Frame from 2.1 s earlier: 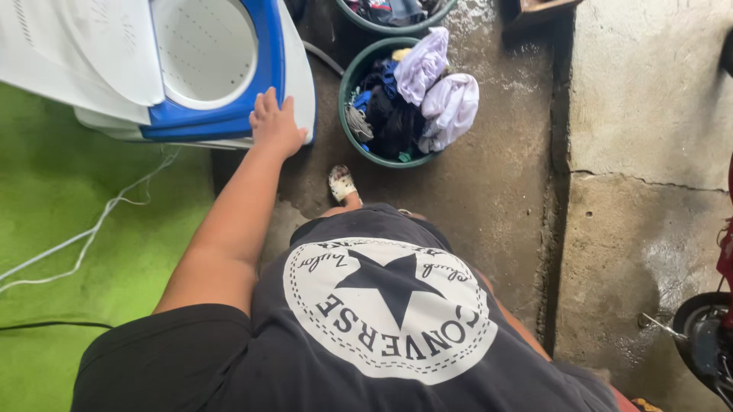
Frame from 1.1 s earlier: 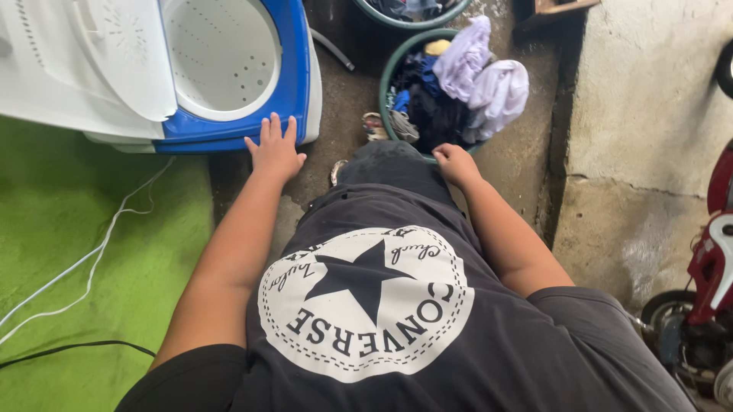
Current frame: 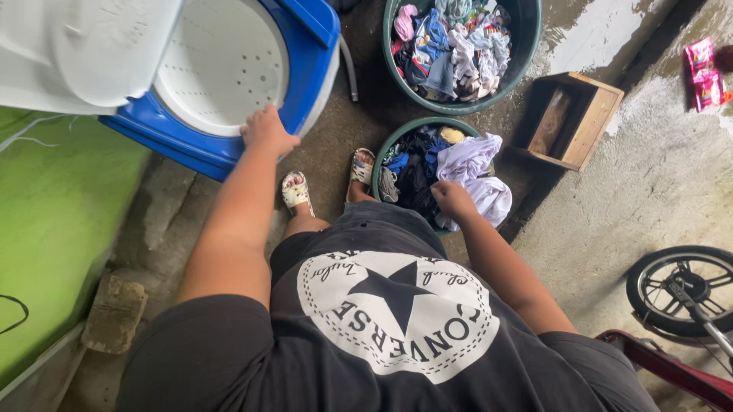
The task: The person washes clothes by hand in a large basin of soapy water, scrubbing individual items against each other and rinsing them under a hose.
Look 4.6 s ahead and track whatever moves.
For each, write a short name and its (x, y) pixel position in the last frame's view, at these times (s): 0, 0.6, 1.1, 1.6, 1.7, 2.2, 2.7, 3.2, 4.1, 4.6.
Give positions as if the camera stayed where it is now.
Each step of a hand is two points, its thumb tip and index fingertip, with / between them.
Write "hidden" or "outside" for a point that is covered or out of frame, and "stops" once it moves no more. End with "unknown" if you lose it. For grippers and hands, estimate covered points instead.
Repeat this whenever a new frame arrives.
left hand: (297, 144)/(271, 113) (329, 165)/(301, 141) (340, 153)/(314, 117) (331, 152)/(319, 118) (335, 159)/(331, 131) (380, 170)/(380, 157) (377, 130)/(370, 112) (380, 88)/(384, 82) (367, 203)/(356, 183) (434, 128)/(420, 135)
right hand: (433, 191)/(434, 189) (400, 190)/(402, 187) (412, 165)/(414, 163) (425, 185)/(425, 183) (425, 186)/(425, 183) (469, 227)/(468, 216) (516, 199)/(521, 194) (572, 140)/(572, 131) (490, 216)/(485, 197) (658, 65)/(658, 60)

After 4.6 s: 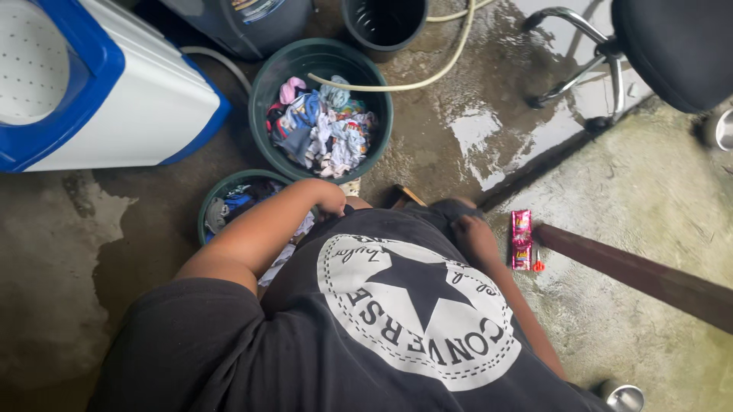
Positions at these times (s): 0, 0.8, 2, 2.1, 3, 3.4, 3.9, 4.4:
large green basin: (321, 111) (321, 111) (287, 90) (289, 92) (315, 99) (319, 100) (328, 97) (320, 100)
smaller green basin of clothes: (243, 204) (243, 204) (230, 237) (230, 236) (222, 223) stops
pale yellow hose: (412, 86) (412, 86) (412, 86) (412, 86) (412, 86) (412, 86) (412, 86) (438, 55)
left hand: (342, 217)/(332, 219) (371, 201)/(368, 204) (297, 235)/(322, 241) (292, 236)/(318, 241) (346, 151)/(338, 175) (321, 161)/(295, 175) (277, 148)/(251, 143) (327, 116)/(325, 115)
right hand: (456, 227)/(459, 227) (463, 152)/(462, 156) (393, 126)/(375, 123) (394, 125)/(374, 122) (396, 108)/(382, 116) (383, 147)/(371, 148) (355, 131)/(345, 125) (375, 75)/(373, 64)

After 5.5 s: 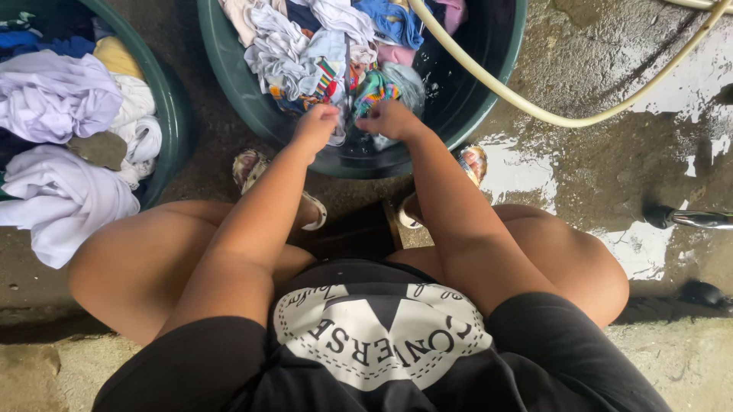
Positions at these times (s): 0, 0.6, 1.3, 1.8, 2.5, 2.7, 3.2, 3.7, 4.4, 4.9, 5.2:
pale blue-green garment: (403, 94) (398, 106) (388, 100) (407, 104) (398, 125) (429, 75) (367, 104) (385, 131) (350, 52) (376, 72) (404, 58)
white garment: (338, 16) (338, 16) (338, 3) (395, 34) (381, 21) (381, 21) (381, 21) (381, 21) hidden hidden hidden
left hand: (338, 117)/(339, 109) (369, 104)/(361, 99) (303, 11)/outside (393, 87)/(401, 81) (394, 132)/(395, 126) (429, 79)/(434, 62) (388, 70)/(394, 72) (351, 135)/(351, 134) (326, 20)/(330, 24) (376, 34)/(396, 36) (409, 34)/(399, 48)
right hand: (359, 126)/(374, 127) (424, 91)/(423, 84) (421, 99)/(420, 85) (435, 89)/(435, 79) (411, 94)/(420, 85) (434, 73)/(416, 67) (367, 85)/(372, 91) (403, 131)/(412, 112) (374, 74)/(380, 43) (361, 73)/(370, 45) (415, 41)/(404, 50)

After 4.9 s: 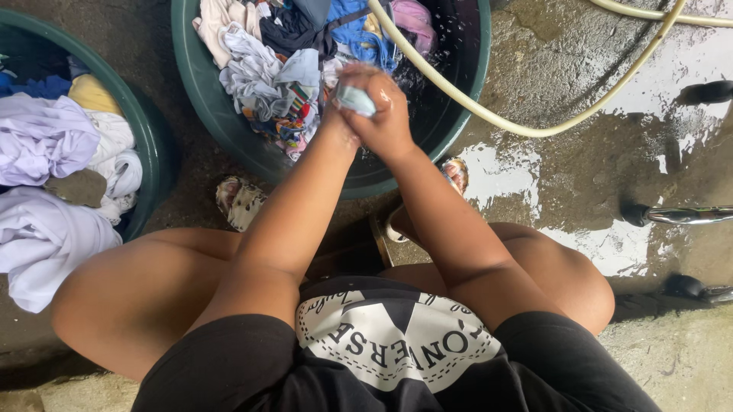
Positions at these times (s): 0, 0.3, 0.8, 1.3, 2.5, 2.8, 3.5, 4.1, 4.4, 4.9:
pale blue-green garment: (355, 100) (382, 83) hidden hidden hidden hidden hidden hidden hidden hidden
dark navy garment: (292, 32) (292, 32) (292, 32) (317, 40) (420, 55) (400, 92) (406, 125) (400, 147) (406, 121) (362, 129)
left hand: (353, 66)/(372, 68) (384, 66)/(376, 79) (313, 72)/(300, 67) (293, 88)/(279, 80) (443, 78)/(439, 63) (304, 90)/(295, 72) (408, 114)/(396, 98) (371, 171)/(364, 167) (405, 128)/(390, 128) (367, 104)/(375, 108)
right hand: (340, 108)/(347, 81) (391, 70)/(381, 79) outside (337, 80)/(340, 57) (485, 48)/(480, 43) (455, 70)/(454, 72) (429, 110)/(420, 91) (400, 117)/(400, 121) (415, 93)/(391, 102) (361, 135)/(362, 121)

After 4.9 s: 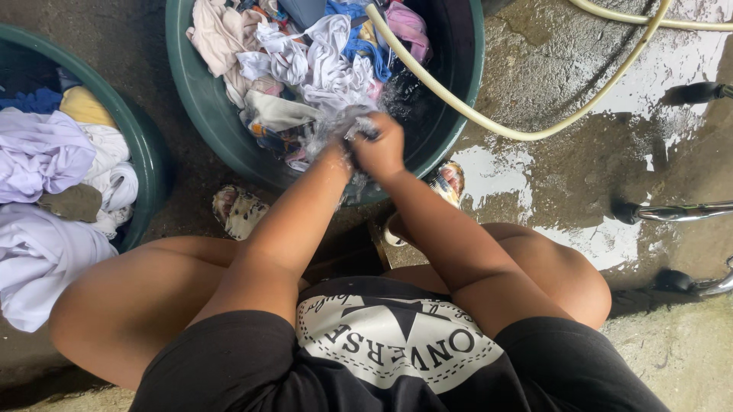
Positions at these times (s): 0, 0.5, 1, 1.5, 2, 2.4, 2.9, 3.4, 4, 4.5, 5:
dark navy garment: (357, 128) (349, 167) (399, 127) (336, 137) (373, 132) (367, 141) (342, 118) (344, 101) (355, 113) (449, 15) hidden
pink garment: (408, 31) (408, 31) (408, 31) (408, 31) (408, 31) (408, 31) (408, 31) (408, 31) (408, 31) (408, 31) (403, 55)
blue and navy underwear: (365, 46) (365, 46) (365, 46) (365, 46) (365, 46) (365, 46) (365, 46) (365, 46) (365, 46) (359, 56) (341, 97)
left hand: (361, 104)/(369, 109) (320, 167)/(316, 156) (400, 126)/(382, 135) (337, 86)/(365, 92) (345, 161)/(356, 146) (354, 145)/(353, 140) (325, 100)/(336, 104) (312, 73)/(338, 80) (356, 65)/(343, 80) (384, 111)/(384, 83) (349, 195)/(339, 193)
right hand: (356, 135)/(357, 121) (377, 157)/(378, 143) (409, 97)/(386, 105) (329, 131)/(340, 126) (380, 163)/(384, 141) (389, 139)/(383, 114) (363, 126)/(346, 114) (367, 68)/(345, 64) (358, 70)/(344, 78) outside (400, 96)/(397, 69)

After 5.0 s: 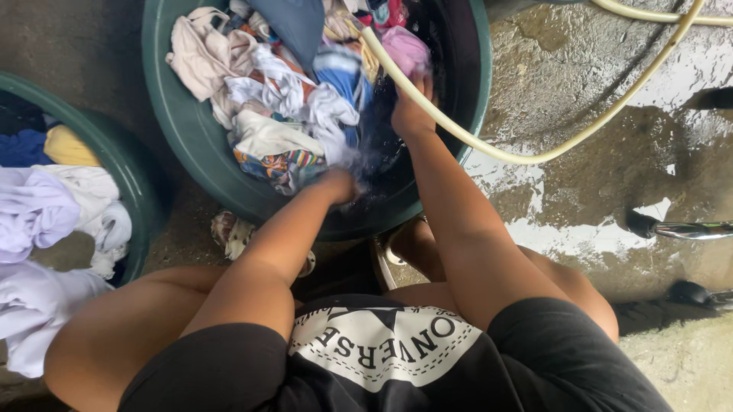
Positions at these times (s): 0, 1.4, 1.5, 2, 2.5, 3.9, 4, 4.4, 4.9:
pink garment: (407, 53) (404, 146) (407, 152) (397, 172) (273, 98) (249, 72) stops
blue and navy underwear: (344, 97) (355, 101) (361, 115) hidden (288, 220) (412, 199) (397, 190) (384, 167) (366, 177)
left hand: (356, 194)/(346, 191) (373, 142)/(370, 131) (377, 131)/(374, 127) (363, 118)/(364, 81) (225, 78)/(210, 73) (378, 115)/(367, 109) (342, 88)/(350, 91) (358, 121)/(366, 127) (361, 160)/(350, 156)
right hand: (406, 92)/(401, 64) (416, 136)/(407, 122) (409, 147)/(406, 113) (410, 144)/(404, 119) (414, 144)/(412, 127) (415, 105)/(374, 99) (402, 106)/(374, 93) (378, 121)/(387, 122) (376, 181)/(382, 134)

